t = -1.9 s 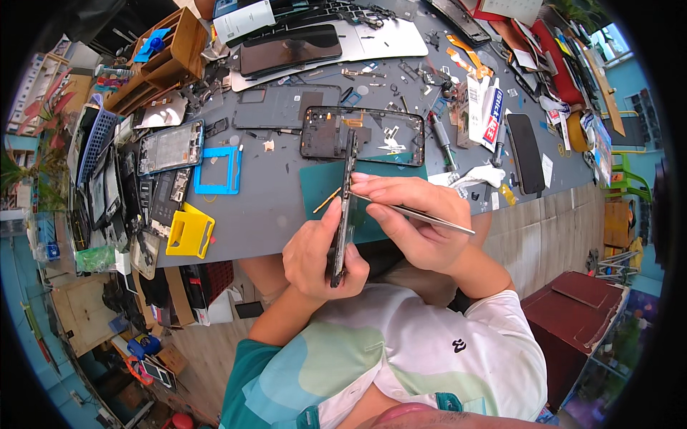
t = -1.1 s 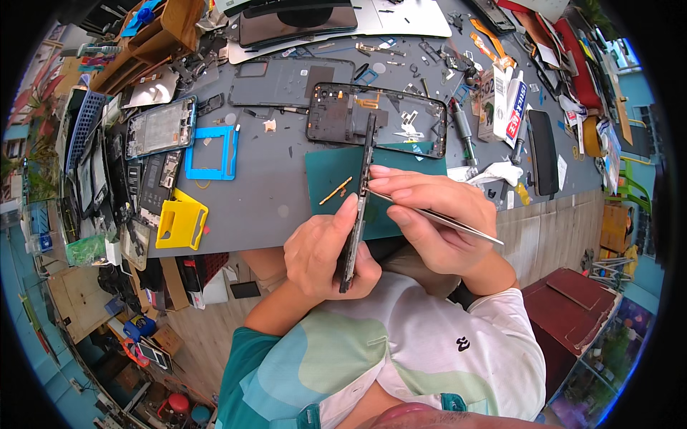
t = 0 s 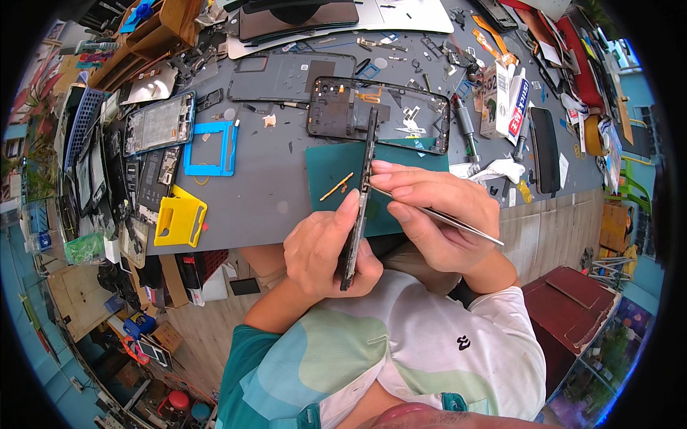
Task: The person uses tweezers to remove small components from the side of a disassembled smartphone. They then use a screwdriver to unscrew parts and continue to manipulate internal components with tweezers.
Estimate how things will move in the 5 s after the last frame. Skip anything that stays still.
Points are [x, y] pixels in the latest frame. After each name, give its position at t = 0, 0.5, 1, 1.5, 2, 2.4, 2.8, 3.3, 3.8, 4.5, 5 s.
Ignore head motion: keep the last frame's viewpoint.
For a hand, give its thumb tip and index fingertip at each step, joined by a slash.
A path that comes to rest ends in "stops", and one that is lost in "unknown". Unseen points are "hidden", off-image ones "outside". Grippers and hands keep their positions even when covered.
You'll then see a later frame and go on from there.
metal tweezers: [436, 214] [437, 214] [470, 198] [529, 212] [459, 250] [443, 249] [438, 251] [431, 249] [432, 249] [463, 207] [459, 213]
left hand: [354, 237]/[346, 196] [354, 237]/[346, 196] [354, 234]/[342, 191] [351, 238]/[328, 194] [349, 239]/[327, 193] [355, 239]/[331, 195] [355, 242]/[333, 194] [354, 243]/[333, 195] [356, 242]/[335, 193] [353, 245]/[334, 195] [356, 244]/[338, 190]
right hand: [391, 206]/[395, 189] [391, 207]/[395, 191] [443, 195]/[443, 172] [508, 212]/[518, 188] [429, 247]/[442, 229] [415, 238]/[424, 224] [412, 239]/[420, 227] [410, 233]/[418, 223] [416, 229]/[417, 222] [445, 208]/[441, 193] [436, 212]/[434, 196]

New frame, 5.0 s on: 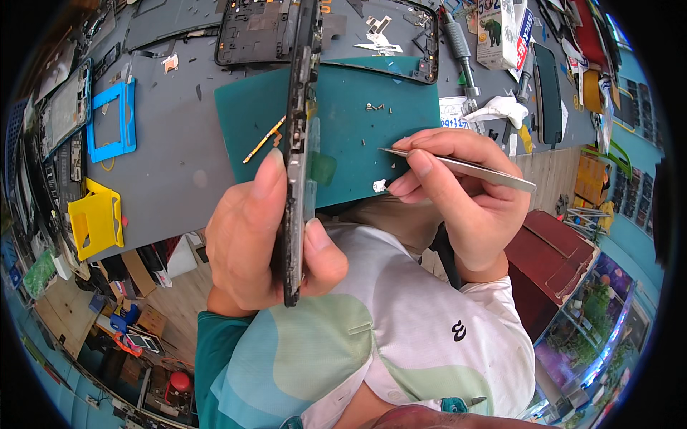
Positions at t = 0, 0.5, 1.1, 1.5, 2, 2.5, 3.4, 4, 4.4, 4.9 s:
disassembled smartphone with exposed battery: [298, 148] [298, 147] [298, 146] [298, 145] [296, 149] [295, 147] [308, 132] [352, 248] [320, 136] [238, 152]
metal tweezers: [457, 167] [458, 168] [457, 168] [458, 169] [464, 181] [473, 192] [60, 119] [198, 176] [511, 415] [427, 203]
left hand: [308, 218]/[262, 148] [307, 217]/[262, 149] [307, 218]/[261, 150] [306, 217]/[262, 150] [307, 217]/[261, 155] [308, 213]/[261, 152] [357, 212]/[320, 147] [365, 203]/[323, 151] [328, 203]/[301, 142] [247, 218]/[173, 162]
right hand: [422, 165]/[419, 142] [423, 167]/[420, 143] [420, 165]/[417, 144] [421, 167]/[418, 144] [430, 176]/[433, 152] [442, 183]/[446, 163] [103, 158]/[96, 140] [216, 150]/[160, 160] [461, 262]/[100, 111] [432, 195]/[396, 172]

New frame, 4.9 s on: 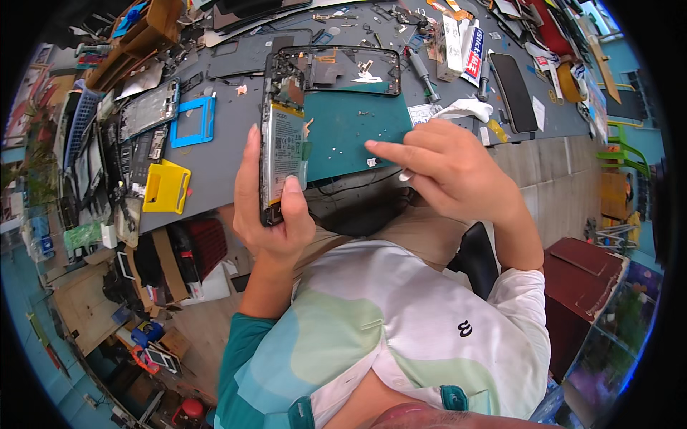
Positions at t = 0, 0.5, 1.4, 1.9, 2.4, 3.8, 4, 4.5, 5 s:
disassembled smartphone with exposed battery: [284, 137] [282, 142] [298, 137] [288, 145] [285, 148] [269, 165] [256, 170] [242, 171] [231, 167]
metal tweezers: [408, 174] [390, 188] [488, 134] [456, 123] [479, 132] [465, 188] [450, 124] [415, 87] [320, 123]
left hand: [285, 184]/[247, 136] [283, 184]/[248, 140] [294, 187]/[263, 137] [286, 194]/[243, 147] [281, 198]/[241, 147] [265, 216]/[224, 172] [253, 222]/[210, 180] [242, 226]/[198, 190] [237, 221]/[191, 187]
right hand: [414, 172]/[380, 149] [397, 184]/[373, 159] [549, 147]/[481, 83] [465, 134]/[451, 115] [485, 148]/[475, 124] [426, 175]/[434, 153] [421, 128]/[427, 99] [410, 103]/[400, 74] [344, 146]/[313, 120]

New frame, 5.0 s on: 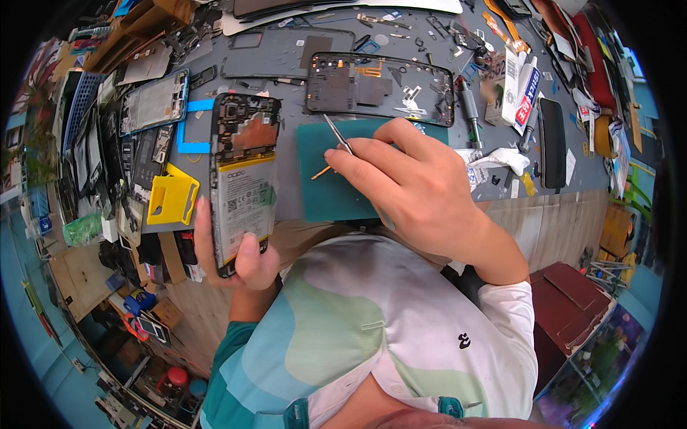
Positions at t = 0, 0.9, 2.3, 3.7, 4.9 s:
disassembled smartphone with exposed battery: [245, 182] [259, 187] [315, 178] [308, 179] [312, 175]
metal tweezers: [352, 157] [435, 125] [454, 233] [456, 241] [456, 235]
left hand: [249, 242]/[200, 203] [257, 242]/[216, 197] [306, 232]/[270, 181] [300, 234]/[261, 183] [308, 240]/[262, 182]
right hand: [373, 184]/[345, 155] [426, 131]/[412, 101] [427, 236]/[434, 210] [429, 234]/[443, 217] [435, 224]/[447, 208]

